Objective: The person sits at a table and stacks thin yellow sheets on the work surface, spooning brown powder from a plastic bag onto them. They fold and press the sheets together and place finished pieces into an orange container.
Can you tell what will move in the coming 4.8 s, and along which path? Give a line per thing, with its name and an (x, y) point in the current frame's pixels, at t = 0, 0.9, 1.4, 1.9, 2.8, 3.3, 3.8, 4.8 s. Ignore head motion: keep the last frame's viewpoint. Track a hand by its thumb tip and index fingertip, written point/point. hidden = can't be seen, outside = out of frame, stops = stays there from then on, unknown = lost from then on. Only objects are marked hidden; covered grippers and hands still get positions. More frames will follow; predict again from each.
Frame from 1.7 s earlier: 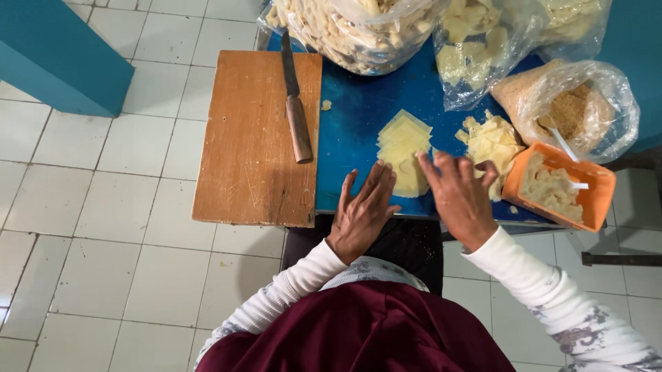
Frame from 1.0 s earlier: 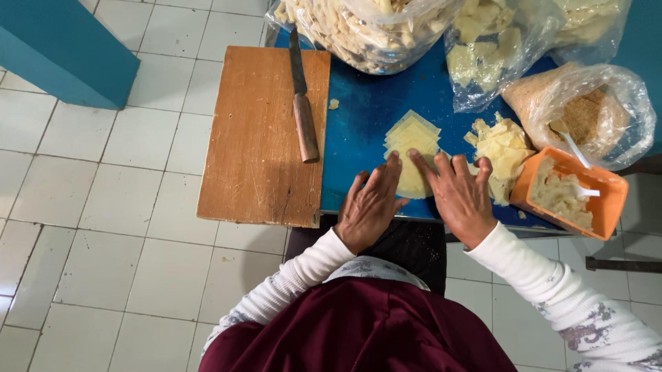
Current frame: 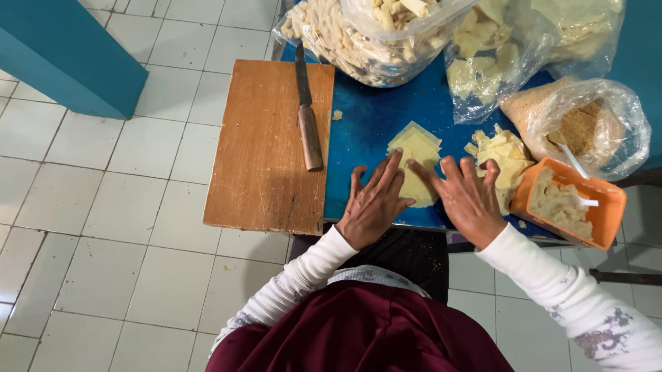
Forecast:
white plastic spoon: (568, 155) (568, 155) (568, 155) (568, 155) (568, 155) (568, 155) (576, 187) (576, 184)
left hand: (412, 202)/(400, 175) (402, 195)/(385, 174) (430, 145)/(413, 125) (444, 189)/(427, 169) (441, 237)/(424, 215) (440, 236)/(424, 216) (435, 221)/(428, 201) (421, 219)/(412, 215)
right hand: (450, 177)/(412, 160) (443, 139)/(411, 119) (458, 96)/(422, 82) (471, 131)/(445, 116) (457, 175)/(445, 169) (487, 186)/(477, 177) (588, 199)/(593, 192) (600, 198)/(599, 194)

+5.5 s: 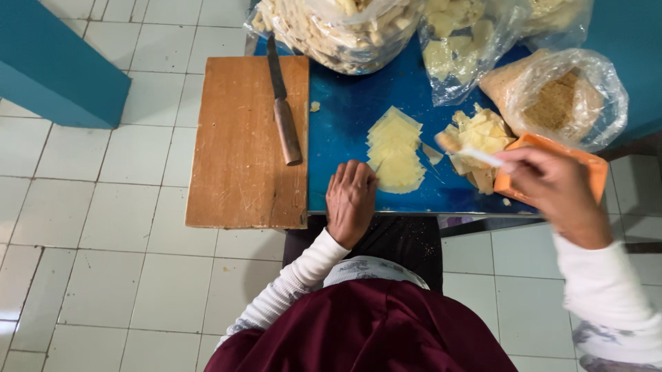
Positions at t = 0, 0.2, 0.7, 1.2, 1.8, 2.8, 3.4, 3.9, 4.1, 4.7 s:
white plastic spoon: (471, 153) (415, 176) (412, 181) (453, 157) (538, 124) stops
left hand: (374, 177)/(368, 179) (374, 180)/(368, 177) (377, 181)/(373, 178) (372, 185)/(374, 179) (376, 174)/(374, 168) (385, 180)/(385, 164) (393, 193)/(389, 168) (393, 192)/(389, 168) (395, 192)/(390, 168) (399, 196)/(393, 170)
right hand: (509, 171)/(502, 158) (445, 185)/(440, 175) (447, 194)/(438, 182) (485, 177)/(483, 172) (426, 184)/(425, 172) (421, 189)/(418, 174) (419, 191)/(427, 170) (417, 186)/(426, 164) (417, 185)/(426, 165) (415, 191)/(415, 168)

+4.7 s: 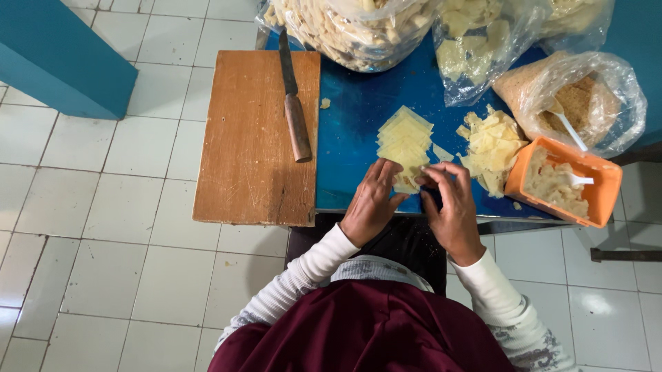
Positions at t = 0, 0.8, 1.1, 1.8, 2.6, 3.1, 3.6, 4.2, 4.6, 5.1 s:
white plastic spoon: (566, 123) (566, 123) (566, 123) (566, 123) (566, 123) (566, 123) (561, 123) (555, 123) (559, 118) (583, 123)
thin yellow pastry sheet: (410, 179) (409, 180) (411, 178) (409, 182) (400, 172) (400, 159) hidden hidden hidden hidden
left hand: (406, 198)/(402, 169) (407, 197)/(403, 179) (400, 177)/(401, 176) (406, 181)/(403, 177) (394, 183)/(393, 172) (398, 206)/(401, 180) (406, 209)/(410, 181) (412, 204)/(414, 177) (413, 202)/(414, 175) (397, 183)/(395, 168)
right hand: (424, 193)/(425, 169) (422, 182)/(415, 172) (421, 178)/(416, 171) (412, 185)/(414, 177) (427, 180)/(409, 160) (406, 158)/(408, 123) unknown

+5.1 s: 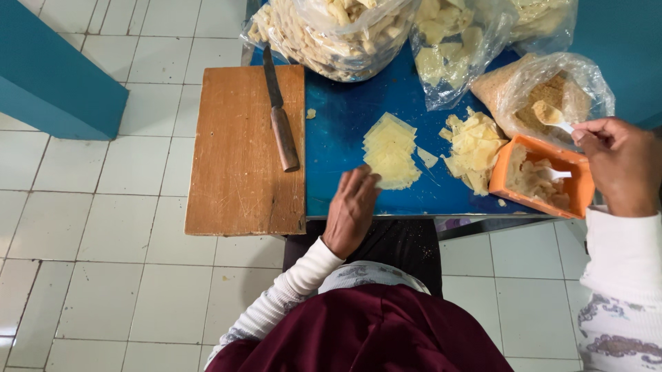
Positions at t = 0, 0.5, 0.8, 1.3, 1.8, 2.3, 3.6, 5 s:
white plastic spoon: (559, 122) (406, 178) (403, 180) (482, 158) (558, 130) stops
left hand: (381, 189)/(378, 175) (370, 185)/(359, 182) (375, 183)/(368, 183) (384, 180)/(376, 177) (386, 189)/(383, 176) (389, 194)/(385, 174) (396, 203)/(388, 176) (393, 178)/(391, 177)
right hand: (573, 134)/(572, 130) (425, 179)/(426, 172) (427, 184)/(421, 178) (506, 168)/(511, 165) (460, 169)/(451, 164) (416, 180)/(419, 175) (406, 189)/(402, 180) (405, 179)/(407, 171)

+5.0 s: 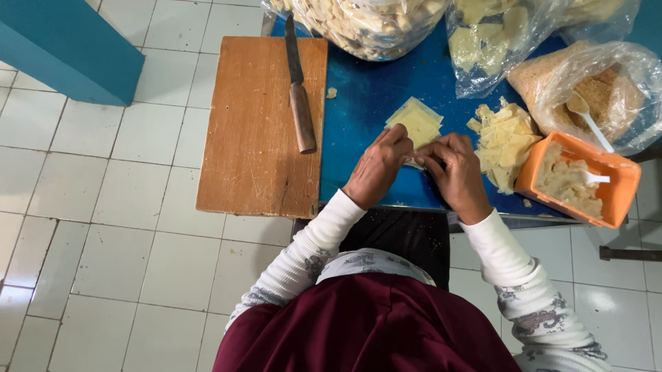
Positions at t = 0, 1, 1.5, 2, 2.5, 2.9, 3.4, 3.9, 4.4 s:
white plastic spoon: (589, 120) (589, 120) (589, 120) (589, 120) (589, 120) (589, 120) (593, 116) (603, 116) (607, 125)
thin yellow pastry sheet: (415, 158) (411, 150) (409, 136) (442, 110) hidden hidden hidden hidden hidden
left hand: (407, 157)/(405, 156) (402, 155)/(404, 142) (403, 178)/(409, 154) (410, 191)/(416, 159) (411, 192)/(416, 162) (417, 187)/(424, 157) (417, 186)/(424, 157) (418, 186)/(425, 158) (409, 176)/(409, 161)
right hand: (418, 160)/(421, 152) (428, 164)/(420, 144) (421, 140)/(412, 110) (446, 118)/(454, 72) unknown

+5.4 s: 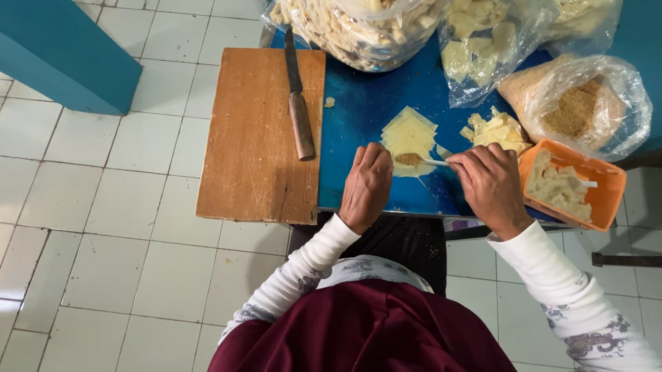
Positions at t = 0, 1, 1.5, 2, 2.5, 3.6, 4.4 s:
white plastic spoon: (426, 162) (599, 117) (572, 127) stops
thin yellow pastry sheet: (410, 161) (414, 162) (415, 158) (409, 165) (410, 157) (404, 160) (403, 139)
left hand: (388, 166)/(386, 166) (401, 180)/(401, 160) (401, 173)/(401, 159) (403, 175)/(402, 161) (392, 154)/(402, 153) (393, 166)/(398, 155) (386, 176)/(395, 153)
right hand: (451, 165)/(452, 161) (628, 144)/(623, 140) (438, 183)/(442, 171) (417, 174)/(418, 161) (418, 158)/(417, 149) (411, 158)/(412, 152) (424, 148)/(405, 123)

